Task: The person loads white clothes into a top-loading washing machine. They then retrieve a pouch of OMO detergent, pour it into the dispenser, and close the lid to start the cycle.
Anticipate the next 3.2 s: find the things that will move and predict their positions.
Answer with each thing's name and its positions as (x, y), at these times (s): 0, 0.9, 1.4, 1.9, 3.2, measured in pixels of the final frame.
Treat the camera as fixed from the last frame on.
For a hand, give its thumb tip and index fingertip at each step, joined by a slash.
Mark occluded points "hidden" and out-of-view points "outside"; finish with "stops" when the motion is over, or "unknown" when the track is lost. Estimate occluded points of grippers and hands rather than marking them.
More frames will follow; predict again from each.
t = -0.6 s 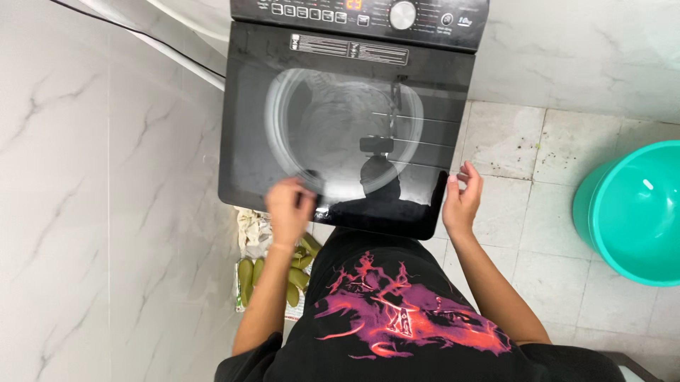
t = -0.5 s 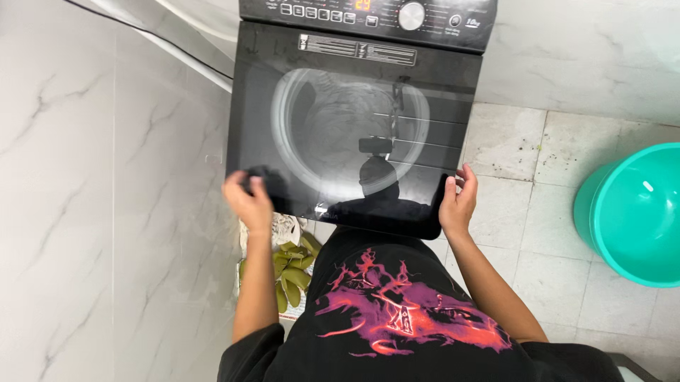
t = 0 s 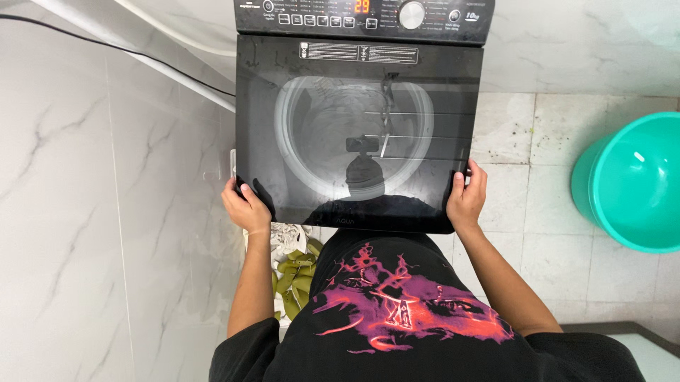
right hand: (459, 174)/(469, 160) (449, 153)/(463, 137) (432, 56)/(443, 16) (423, 60)/(436, 18) (429, 80)/(434, 63)

